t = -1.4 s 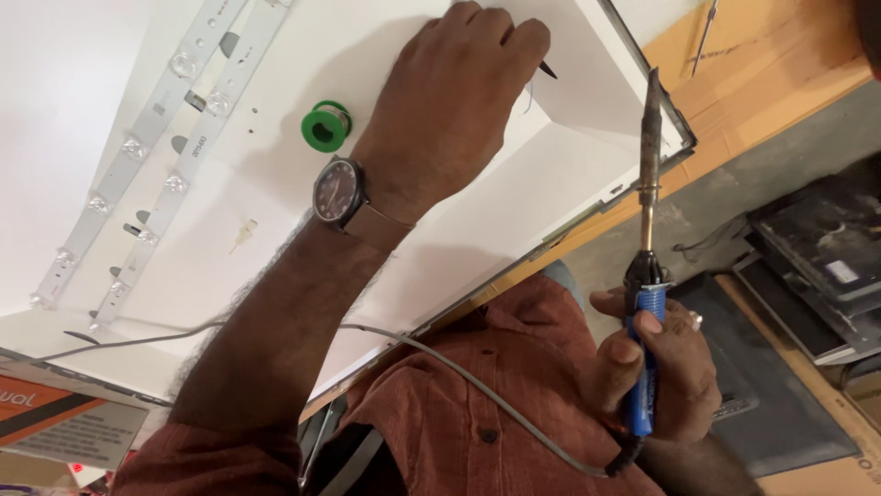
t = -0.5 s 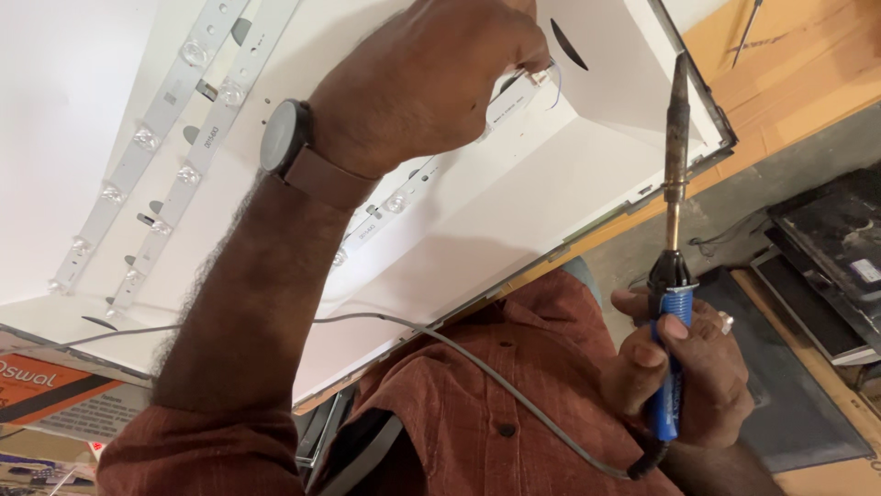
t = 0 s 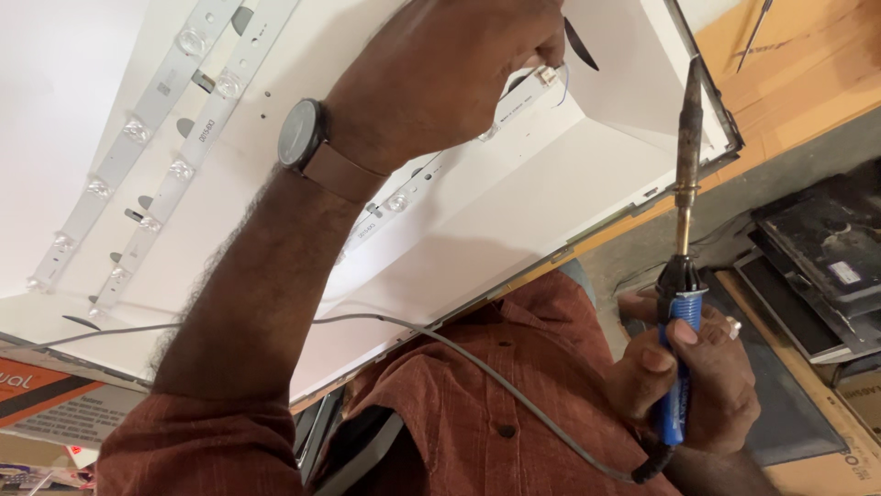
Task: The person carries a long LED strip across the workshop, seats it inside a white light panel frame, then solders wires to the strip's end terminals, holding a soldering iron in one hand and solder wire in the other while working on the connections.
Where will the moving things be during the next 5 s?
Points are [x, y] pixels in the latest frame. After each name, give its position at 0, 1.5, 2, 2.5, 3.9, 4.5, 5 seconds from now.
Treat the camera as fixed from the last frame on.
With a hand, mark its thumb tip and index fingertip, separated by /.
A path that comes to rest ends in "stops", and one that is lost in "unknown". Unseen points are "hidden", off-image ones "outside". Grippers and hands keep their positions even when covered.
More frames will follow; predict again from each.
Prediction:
blue-handled soldering iron: [680, 280] [635, 270] [621, 264] [609, 261] [610, 259] [697, 62] [655, 8]
left hand: [523, 47]/[543, 57] [515, 63]/[527, 62] [511, 68]/[537, 67] [526, 60]/[540, 59] [529, 77]/[533, 74] [545, 88]/[527, 88] [525, 101]/[538, 90]
right hand: [662, 343]/[691, 317] [628, 329]/[671, 295] [608, 327]/[652, 297] [601, 320]/[637, 290] [601, 319]/[638, 293] [554, 146]/[613, 158] [558, 104]/[590, 115]

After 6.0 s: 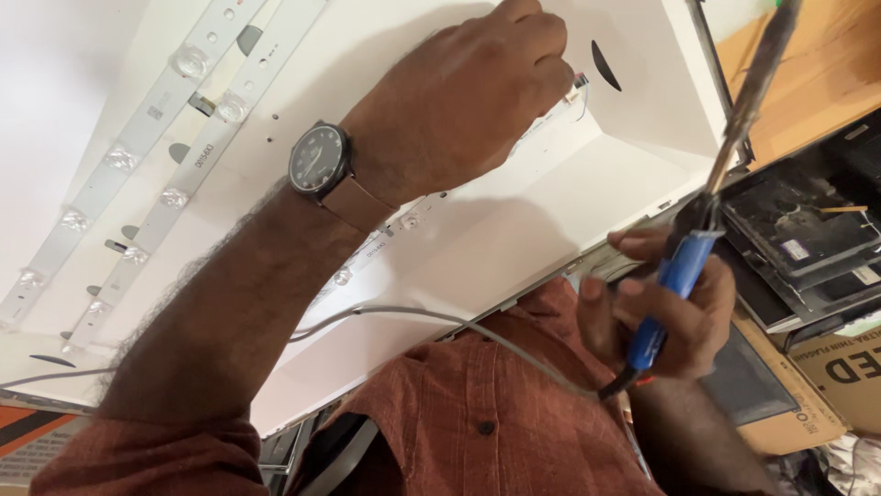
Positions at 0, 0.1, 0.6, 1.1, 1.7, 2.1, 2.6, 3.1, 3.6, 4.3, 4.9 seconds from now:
blue-handled soldering iron: [702, 218] [678, 239] [611, 264] [591, 255] [581, 246] [575, 243] [577, 243] [611, 278] [634, 286] [644, 293] [713, 206]
left hand: [542, 98]/[545, 90] [539, 100]/[530, 94] [523, 89]/[533, 87] [540, 87]/[535, 87] [544, 91]/[537, 88] [536, 93]/[534, 94] [537, 89]/[536, 87] [532, 90]/[535, 88] [555, 85]/[575, 79] [545, 76]/[568, 92] [561, 67]/[574, 79]
right hand: [595, 274]/[643, 277] [596, 299]/[620, 292] [607, 325]/[630, 290] [594, 309]/[617, 279] [581, 292]/[595, 271] [567, 288]/[585, 274] [572, 290]/[591, 276] [608, 332]/[631, 302] [637, 344]/[655, 314] [643, 346]/[658, 316] [624, 268]/[646, 270]

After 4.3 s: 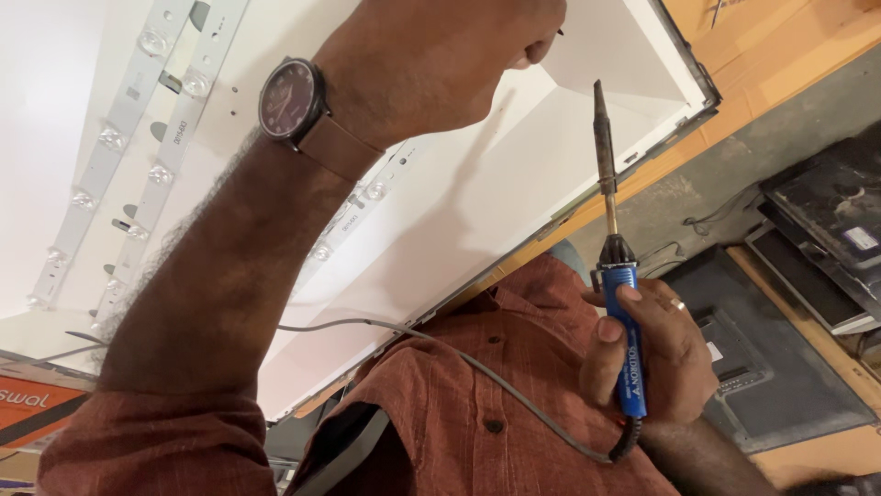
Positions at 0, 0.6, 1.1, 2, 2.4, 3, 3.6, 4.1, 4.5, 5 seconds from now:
blue-handled soldering iron: [617, 255] [676, 153] [641, 0] outside [723, 68] [619, 221] [564, 207] [560, 199] [568, 192] [579, 187]
thin red and white connector wires: hidden hidden [521, 47] [524, 53] [508, 31] [511, 29] [511, 25] stops
left hand: [499, 36]/[523, 50] [513, 25]/[529, 36] [495, 29]/[532, 36] [499, 47]/[515, 41] [489, 64]/[487, 66] [488, 69]/[490, 55] [489, 66]/[475, 72] [493, 69]/[483, 70] [494, 69]/[481, 72] [492, 62]/[484, 69]
right hand: [618, 312]/[631, 278] [590, 228]/[610, 226] [508, 60]/[570, 57] [535, 53]/[573, 48] [592, 134]/[634, 148] [584, 282]/[593, 261] [579, 258]/[588, 233] [572, 250]/[581, 225] [589, 239]/[593, 219] [603, 238]/[609, 213]

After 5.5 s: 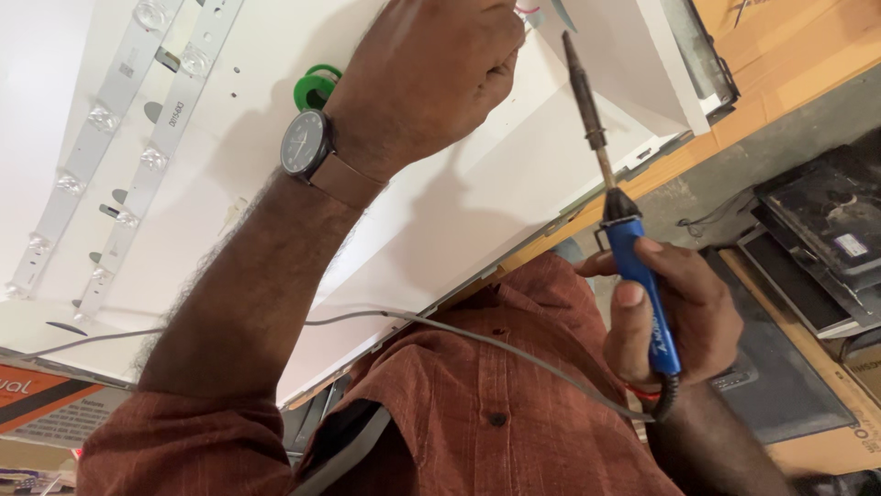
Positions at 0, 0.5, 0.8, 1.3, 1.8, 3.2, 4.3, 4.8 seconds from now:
blue-handled soldering iron: [619, 211] [585, 195] [583, 192] [572, 187] [629, 224] [673, 228] [810, 206] [790, 334]
thin red and white connector wires: [527, 12] [522, 17] [522, 17] [520, 12] [523, 15] [514, 33] stops
left hand: [497, 51]/[487, 64] [495, 53]/[490, 61] [495, 53]/[488, 59] [490, 53]/[485, 61] [495, 57]/[493, 57] [505, 42]/[492, 26] [482, 104]/[470, 83] [533, 237]/[481, 176]
right hand: [636, 285]/[658, 239] [605, 256]/[618, 224] [604, 254]/[617, 223] [588, 243]/[598, 211] [635, 296]/[658, 251] [681, 319]/[704, 268] [822, 315]/[850, 259] [793, 438]/[792, 371]

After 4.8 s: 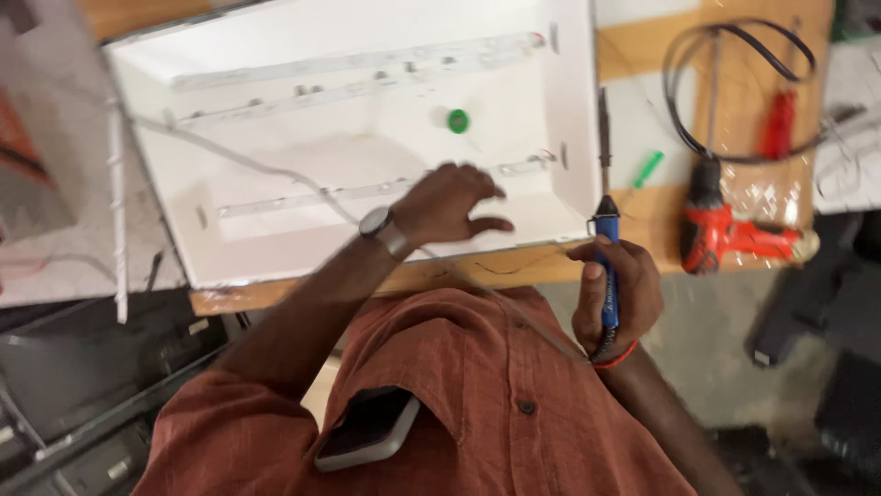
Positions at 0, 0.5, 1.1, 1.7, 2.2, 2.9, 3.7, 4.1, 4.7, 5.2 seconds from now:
blue-handled soldering iron: [606, 211] [526, 183] [524, 204] [568, 172] [567, 170] [558, 155] [550, 134] [546, 127] [549, 129] [546, 122]
long white LED strip: [355, 61] [355, 61] [355, 61] [355, 61] [369, 80] [382, 83] stops
left hand: [512, 230]/[499, 201] [378, 277]/[375, 262] [332, 250]/[338, 257] [440, 146]/[432, 137] [525, 40]/[528, 39] [506, 94]/[500, 75] [505, 69]/[505, 45] [507, 59]/[506, 45] stops
right hand: [595, 262]/[602, 239] [510, 251]/[519, 217] [510, 253]/[546, 225] [561, 217]/[586, 189] [565, 205]/[585, 180] [558, 185]/[577, 163] [551, 157]/[567, 144] [550, 151]/[564, 134] [550, 154]/[564, 139] [546, 147]/[557, 129]

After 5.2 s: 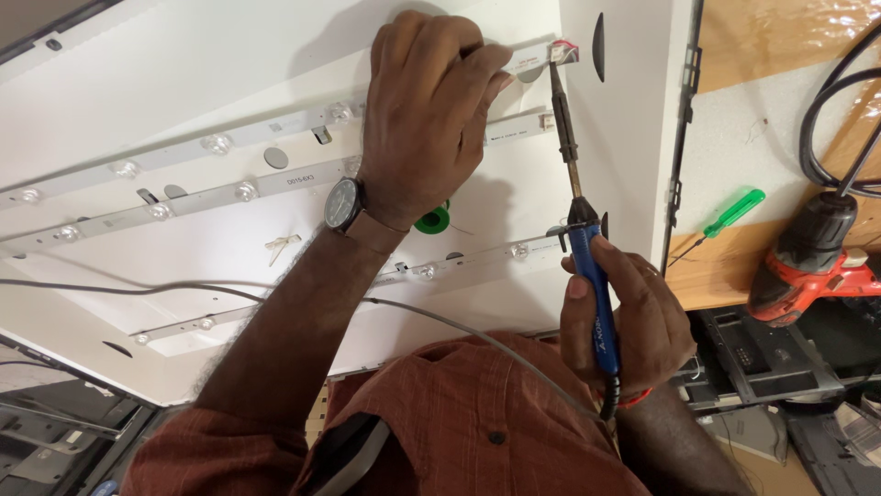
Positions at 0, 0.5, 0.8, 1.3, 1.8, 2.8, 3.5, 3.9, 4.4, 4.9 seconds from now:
blue-handled soldering iron: [582, 216] [582, 216] [591, 212] [598, 207] [600, 210] [611, 234] [605, 219] [597, 218] [607, 223] [584, 215]
long white LED strip: [284, 125] [281, 126] [281, 130] [280, 133] [281, 132] [275, 122] [273, 121] [271, 122] stops
left hand: [499, 79]/[502, 53] [497, 81]/[502, 46] [495, 82]/[500, 48] [498, 80]/[501, 49] [496, 80]/[502, 48] [484, 71]/[494, 45] [485, 69]/[497, 38] [507, 68]/[501, 39] [510, 78]/[501, 48] [500, 76]/[508, 50]
right hand: [586, 271]/[604, 238] [588, 270]/[606, 236] [604, 269]/[619, 237] [621, 267]/[630, 231] [621, 268]/[629, 233] [631, 292]/[640, 256] [618, 281]/[635, 245] [608, 285]/[628, 247] [608, 282]/[625, 258] [583, 274]/[583, 249]

